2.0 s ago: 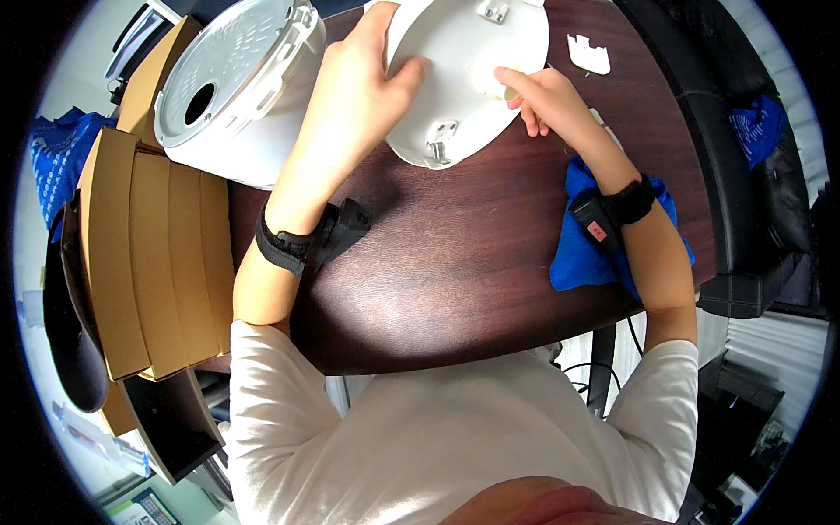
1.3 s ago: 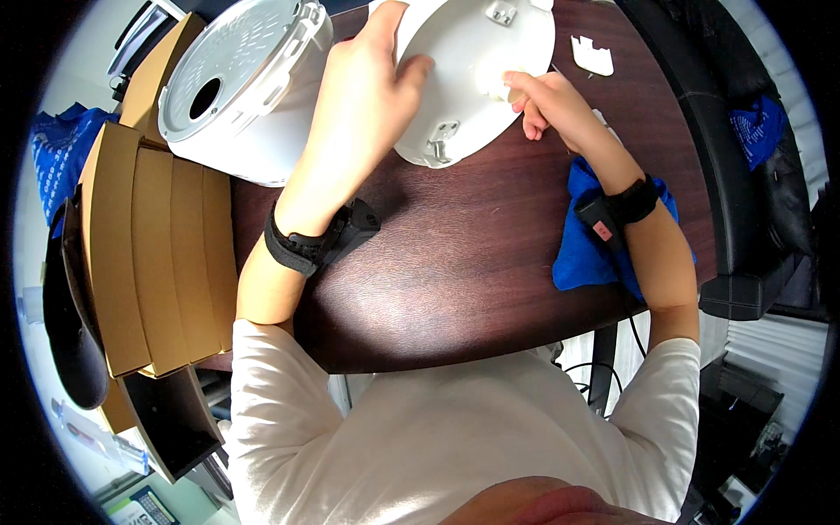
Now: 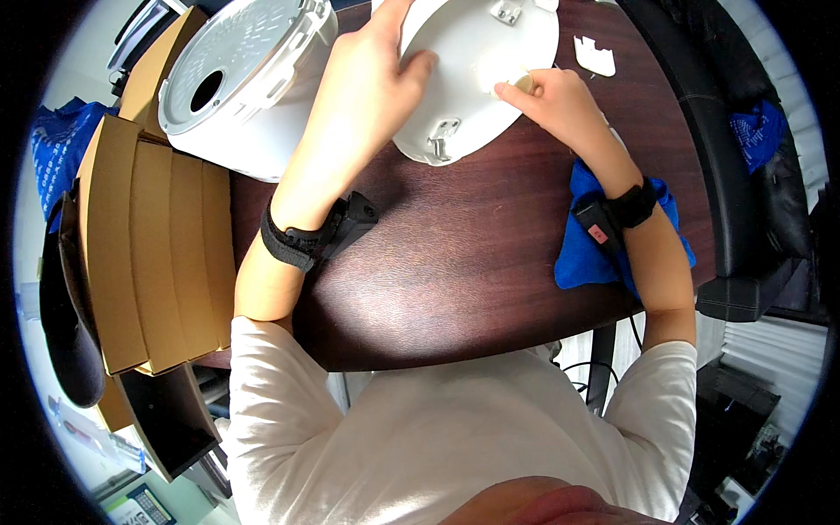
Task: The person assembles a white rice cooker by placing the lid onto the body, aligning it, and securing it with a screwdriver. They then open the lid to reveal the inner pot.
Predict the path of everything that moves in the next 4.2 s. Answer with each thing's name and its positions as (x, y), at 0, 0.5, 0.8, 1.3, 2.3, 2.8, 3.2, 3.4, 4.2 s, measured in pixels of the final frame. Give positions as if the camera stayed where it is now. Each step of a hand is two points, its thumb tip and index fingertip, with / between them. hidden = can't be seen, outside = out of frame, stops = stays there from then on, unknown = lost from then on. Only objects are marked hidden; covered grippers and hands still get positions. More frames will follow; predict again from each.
right hand: (492, 90)/(525, 104) (489, 84)/(515, 111) (495, 75)/(515, 106) (496, 73)/(513, 106) (501, 71)/(509, 107) (502, 75)/(512, 107) (501, 73)/(515, 105) (500, 73)/(513, 104) (506, 61)/(508, 103)

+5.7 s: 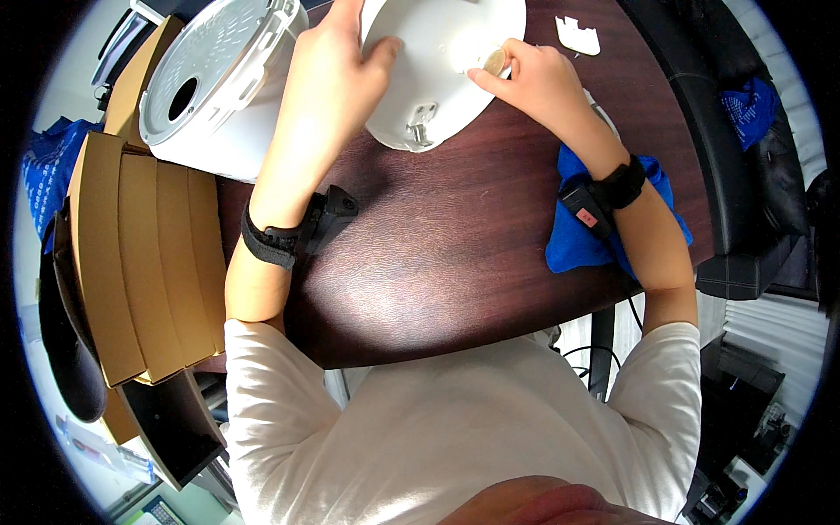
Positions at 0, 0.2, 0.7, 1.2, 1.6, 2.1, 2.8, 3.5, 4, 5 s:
white rice cooker lid: (442, 60) (447, 62) (451, 62) (445, 62) (447, 62) (446, 63) (459, 100) (464, 118) stops
left hand: (394, 39)/(381, 9) (398, 41)/(386, 9) (401, 41)/(391, 6) (397, 41)/(381, 8) (401, 39)/(389, 7) (392, 38)/(384, 21) (409, 82)/(357, 42) (613, 210)/(594, 154) (583, 216)/(582, 188) (578, 219)/(560, 206)
right hand: (466, 74)/(508, 73) (470, 73)/(510, 76) (475, 78)/(507, 80) (472, 81)/(506, 74) (469, 74)/(509, 76) outside/(525, 6) outside outside outside outside

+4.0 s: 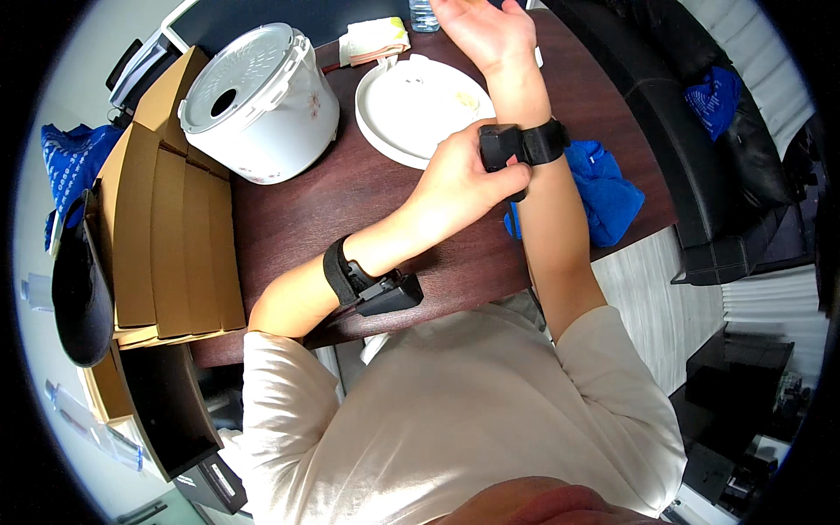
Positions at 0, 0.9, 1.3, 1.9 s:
left hand: (521, 172)/(518, 153) (519, 177)/(505, 173) (509, 133)/(497, 110) (237, 9)/outside
right hand: outside outside outside (370, 144)/(386, 140)

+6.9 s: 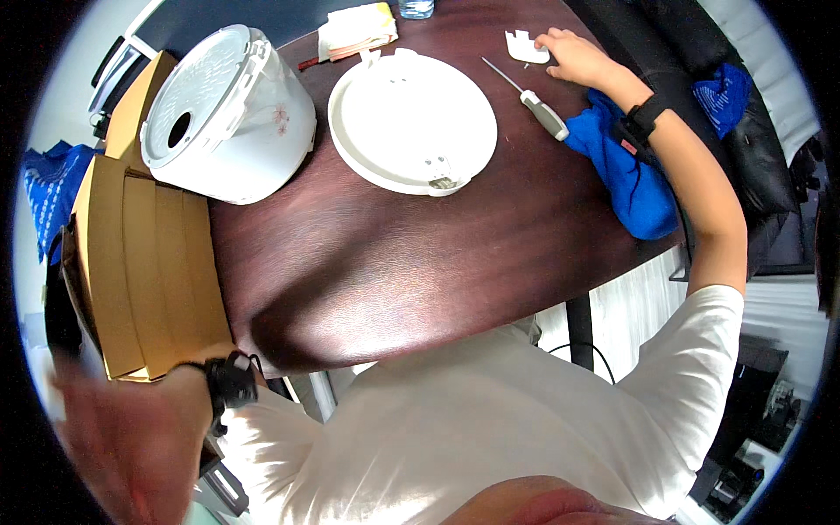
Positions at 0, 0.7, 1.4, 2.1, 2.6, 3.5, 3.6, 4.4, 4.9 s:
white rice cooker lid: (412, 122) (414, 122) (394, 101) outside outside outside outside (275, 110) (284, 117)
white rice cooker body: (231, 115) (231, 115) (231, 115) (231, 115) (255, 104) (285, 121) (284, 121) (317, 185) (322, 202)
right hand: (552, 69)/(539, 45) (524, 63)/(531, 61) outside/(421, 23) outside outside outside outside (253, 96)/(322, 55) (246, 117)/(334, 78)

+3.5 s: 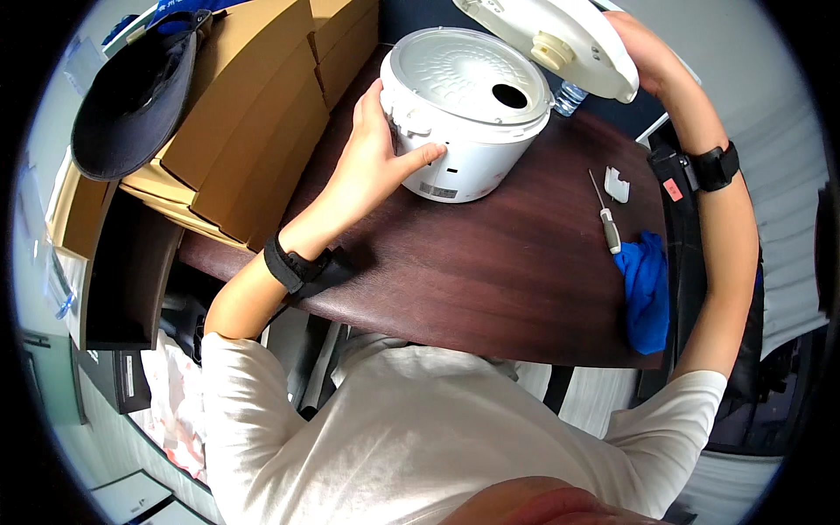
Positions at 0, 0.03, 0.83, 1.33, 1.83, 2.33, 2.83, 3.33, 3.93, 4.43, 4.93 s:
white rice cooker lid: (554, 39) (556, 42) (502, 109) (510, 119) (516, 112) (524, 121) (582, 93) (580, 95) (551, 104) (585, 75) (519, 118)
white rice cooker body: (463, 114) (463, 114) (477, 174) (488, 187) (499, 188) (499, 188) (506, 152) (502, 146) (491, 158) (499, 142) (487, 178)
left hand: (441, 148)/(380, 78) (442, 148)/(382, 81) (513, 290)/(475, 183) (490, 297)/(474, 187) (478, 248)/(459, 126) (507, 195)/(523, 129) (487, 154)/(443, 42) (486, 177)/(433, 63) (490, 186)/(436, 70) stops
right hand: (568, 13)/(556, 28) (566, 14)/(556, 31) (519, 94)/(550, 105) (507, 101)/(545, 124) (514, 84)/(544, 113) (518, 88)/(551, 125) (582, 56)/(575, 79) (569, 51)/(572, 85) (554, 63)/(562, 94) (590, 39)/(574, 61) (517, 88)/(545, 99)

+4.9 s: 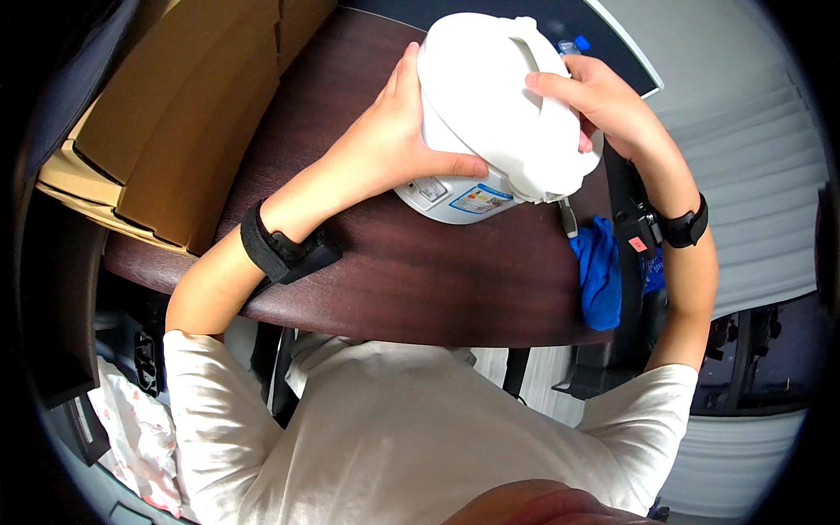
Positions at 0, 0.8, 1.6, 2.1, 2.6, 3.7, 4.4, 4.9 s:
white rice cooker lid: (505, 102) (509, 101) (515, 109) (509, 109) (520, 107) (593, 121) (566, 136) (559, 141)
white rice cooker body: (472, 164) (477, 171) (488, 173) stops
left hand: (479, 176)/(423, 42) (467, 175)/(411, 35) (470, 175)/(410, 17) (482, 159)/(437, 20) (486, 146)/(443, 26) (618, 73)/(550, 86) (494, 103)/(516, 101) (508, 126)/(536, 101)
right hand: (526, 74)/(535, 87) (531, 77)/(539, 107) (539, 73)/(547, 117) (513, 62)/(516, 97) (541, 71)/(536, 104) (590, 50)/(569, 64) (570, 52)/(563, 75) (548, 68)/(548, 86)

